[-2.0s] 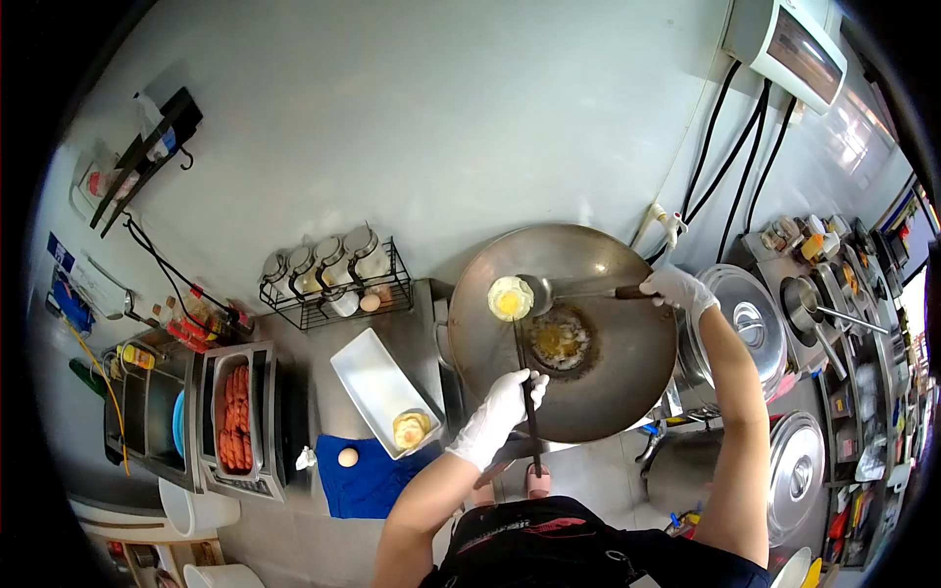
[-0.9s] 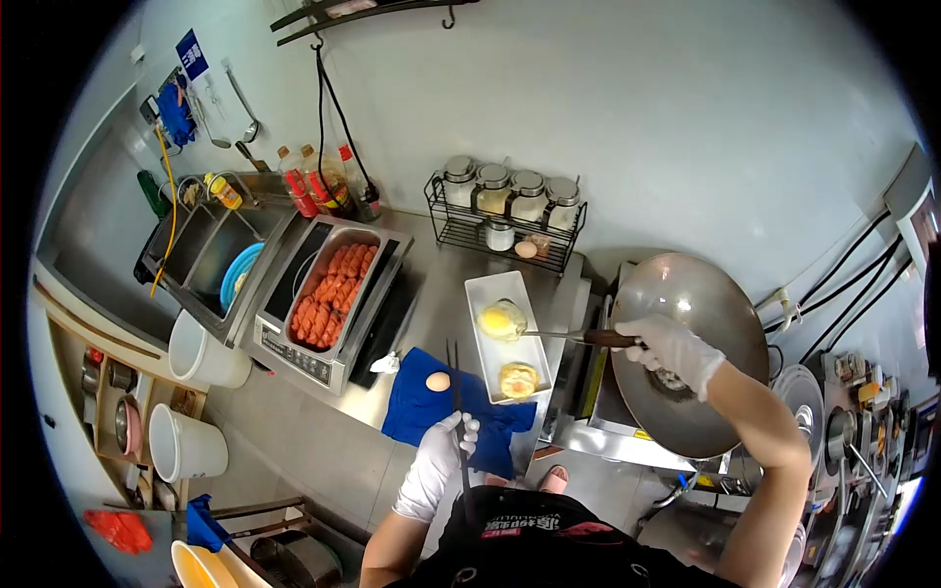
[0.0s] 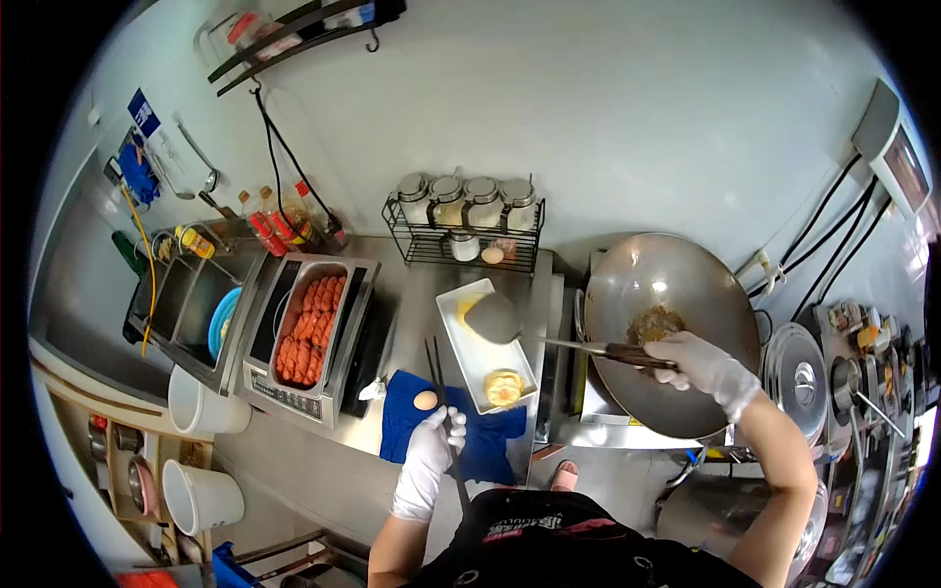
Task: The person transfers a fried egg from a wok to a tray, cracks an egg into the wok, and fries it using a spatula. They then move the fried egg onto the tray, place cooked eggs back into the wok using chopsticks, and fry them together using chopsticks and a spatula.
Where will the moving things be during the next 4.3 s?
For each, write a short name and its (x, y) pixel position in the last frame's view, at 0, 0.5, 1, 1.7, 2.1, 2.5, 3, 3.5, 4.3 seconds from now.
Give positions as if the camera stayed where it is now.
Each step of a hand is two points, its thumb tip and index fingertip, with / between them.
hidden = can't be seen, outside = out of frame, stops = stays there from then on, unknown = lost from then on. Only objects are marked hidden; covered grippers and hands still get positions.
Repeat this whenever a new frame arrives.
metal spatula with wooden handle: (566, 344) (705, 338) (716, 342) (780, 374) (763, 373) stops
pair of long dark chopsticks: (445, 416) (491, 382) (485, 379) (492, 394) (480, 409) (462, 417) (403, 433) (397, 422) (475, 352)
brown egg (shell): (425, 400) (425, 400) (425, 400) (425, 400) (425, 400) (425, 400) (425, 400) (419, 398) (727, 424)
left hand: (444, 406)/(451, 412) (491, 361)/(501, 366) (487, 359)/(494, 365) (493, 372)/(499, 384) (476, 392)/(484, 400) (463, 402)/(471, 404) (402, 422)/(415, 422) (395, 411)/(400, 406) (478, 361)/(468, 358)
right hand: (651, 348)/(657, 371) (782, 395)/(769, 414) (781, 400)/(774, 413) (806, 424)/(816, 405) (794, 401)/(795, 397) (764, 399)/(765, 386) (473, 432)/(464, 419) (429, 406)/(415, 394) (717, 430)/(741, 414)

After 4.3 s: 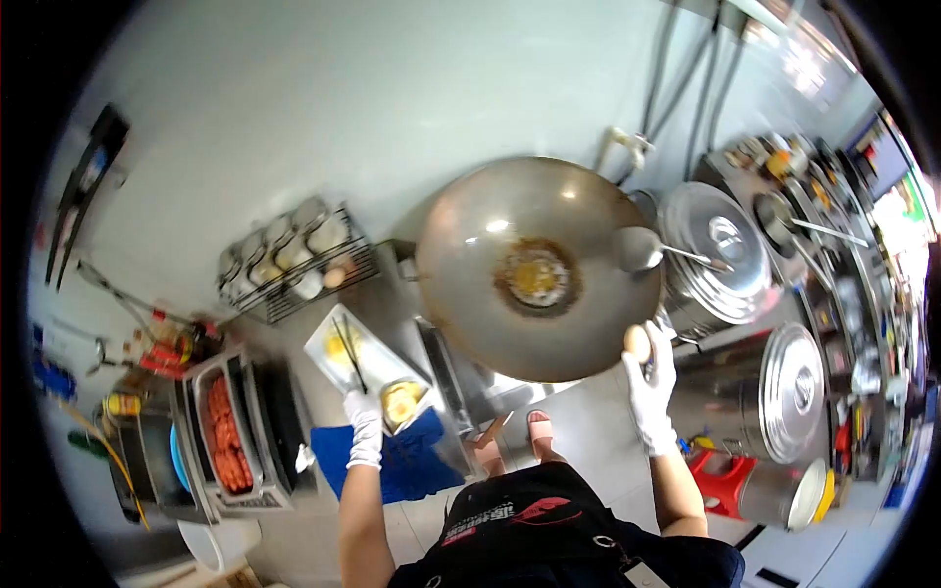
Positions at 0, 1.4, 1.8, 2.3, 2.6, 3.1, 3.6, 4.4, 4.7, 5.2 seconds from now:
brown egg (shell): (637, 343) (575, 264) (554, 259) (550, 257) (548, 258) (549, 257) (545, 251) (545, 235) stops
left hand: (369, 386)/(360, 387) (574, 270)/(577, 245) (545, 262)/(554, 240) (543, 259)/(549, 238) (541, 259)/(548, 239) (540, 260)/(548, 241) (538, 260)/(544, 240) (537, 250)/(540, 225) stops
right hand: (627, 356)/(648, 327) (591, 253)/(572, 256) (553, 246)/(545, 254) (548, 243)/(543, 253) (547, 246)/(542, 256) (547, 251)/(543, 258) (549, 257)/(547, 253) (548, 243)/(552, 224) stops

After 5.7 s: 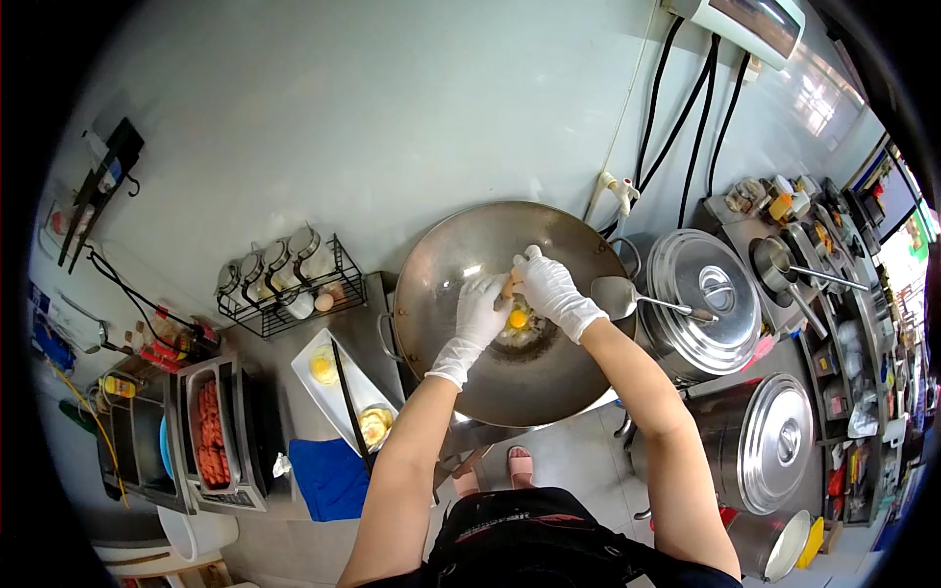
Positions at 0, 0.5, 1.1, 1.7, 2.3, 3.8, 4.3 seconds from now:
brown egg (shell): (512, 281) (540, 271) (536, 260) (536, 258) (525, 286) (301, 495) (329, 549)
left hand: (508, 299)/(506, 278) (514, 307)/(524, 292) (514, 303)/(526, 293) (503, 293)/(496, 273) (490, 293)/(482, 275) (313, 491)/(285, 483) (335, 546)/(313, 539)
right hand: (522, 283)/(526, 269) (534, 279)/(545, 264) (531, 269)/(540, 250) (533, 266)/(543, 246) (532, 276)/(525, 278) (382, 521)/(370, 504) (341, 533)/(347, 541)

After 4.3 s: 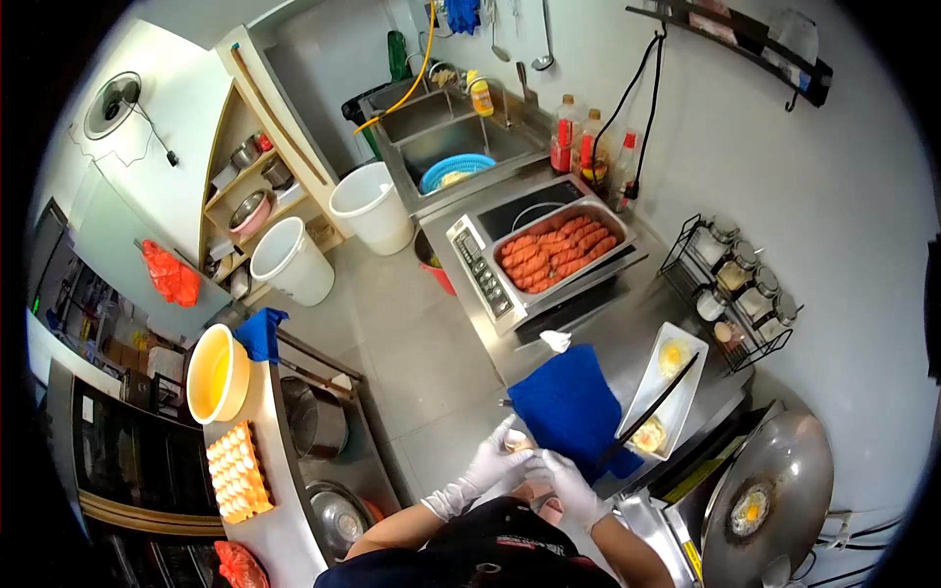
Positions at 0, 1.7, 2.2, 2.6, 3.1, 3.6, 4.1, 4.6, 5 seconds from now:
metal spatula with wooden handle: (779, 573) (779, 573) (779, 573) (779, 573) (779, 573) (779, 573) (779, 573) outside outside
brown egg (shell): (516, 442) (322, 66) hidden hidden hidden hidden hidden hidden hidden
left hand: (531, 454)/(515, 417) (306, 264)/(309, 268) (329, 256)/(334, 262) (384, 280)/(388, 282) (530, 414)/(547, 407) (556, 414)/(557, 413) (585, 387)/(589, 382) (606, 453)/(607, 445) (623, 492)/(619, 483)
right hand: (544, 451)/(529, 454) (325, 127)/(322, 128) (410, 283)/(415, 289) (439, 320)/(435, 327) (537, 430)/(572, 421) (539, 432)/(575, 427) outside outside outside

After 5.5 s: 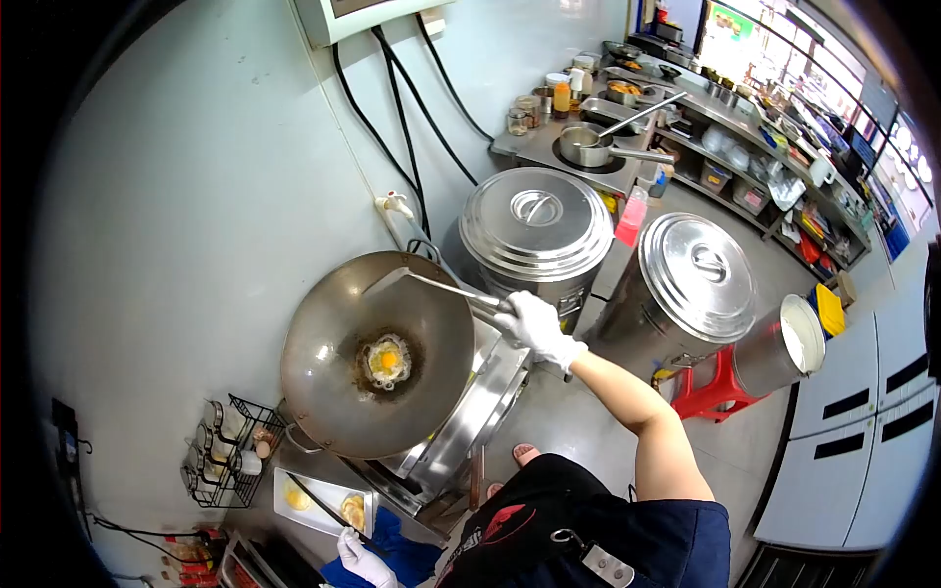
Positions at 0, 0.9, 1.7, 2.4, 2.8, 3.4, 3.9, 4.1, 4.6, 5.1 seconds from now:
metal spatula with wooden handle: (445, 288) (410, 325) (400, 340) (401, 334) (412, 320) (408, 336) (401, 333) (409, 321) (411, 335) (401, 340)
left hand: (345, 537)/(348, 529) (349, 565)/(351, 559) (358, 565)/(360, 558) (371, 558)/(371, 552) (373, 556)/(373, 550) (376, 561)/(376, 555) (374, 556)/(376, 550) stops
right hand: (499, 318)/(509, 307) (459, 326)/(476, 315) (426, 349)/(435, 346) (444, 340)/(443, 326) (446, 320)/(453, 316) (439, 343)/(448, 336) (442, 340)/(443, 328) (445, 325)/(449, 322) (440, 345)/(449, 339) (439, 344)/(444, 336)

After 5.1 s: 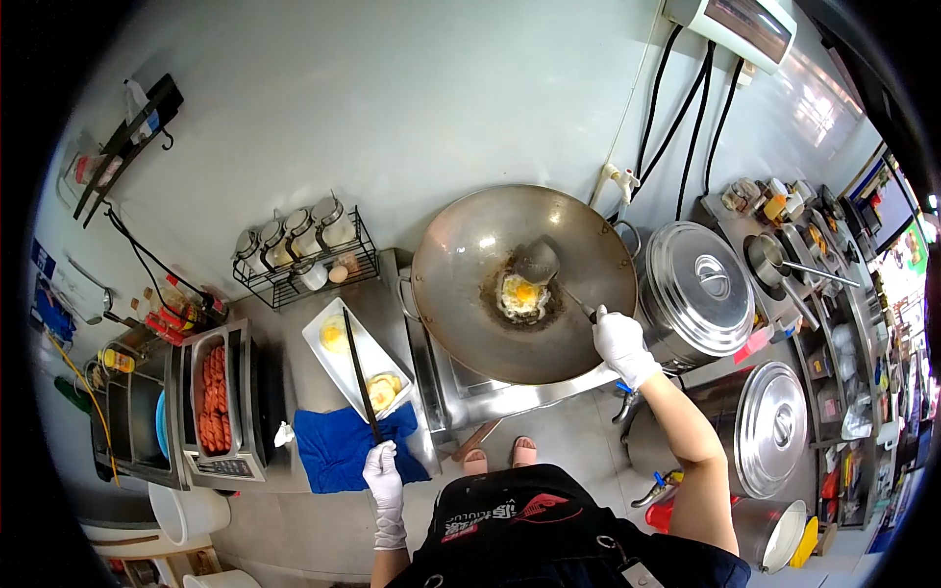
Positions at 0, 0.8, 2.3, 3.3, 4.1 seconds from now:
left hand: (387, 448)/(391, 445) (411, 458)/(414, 454) (381, 442)/(385, 439) stops

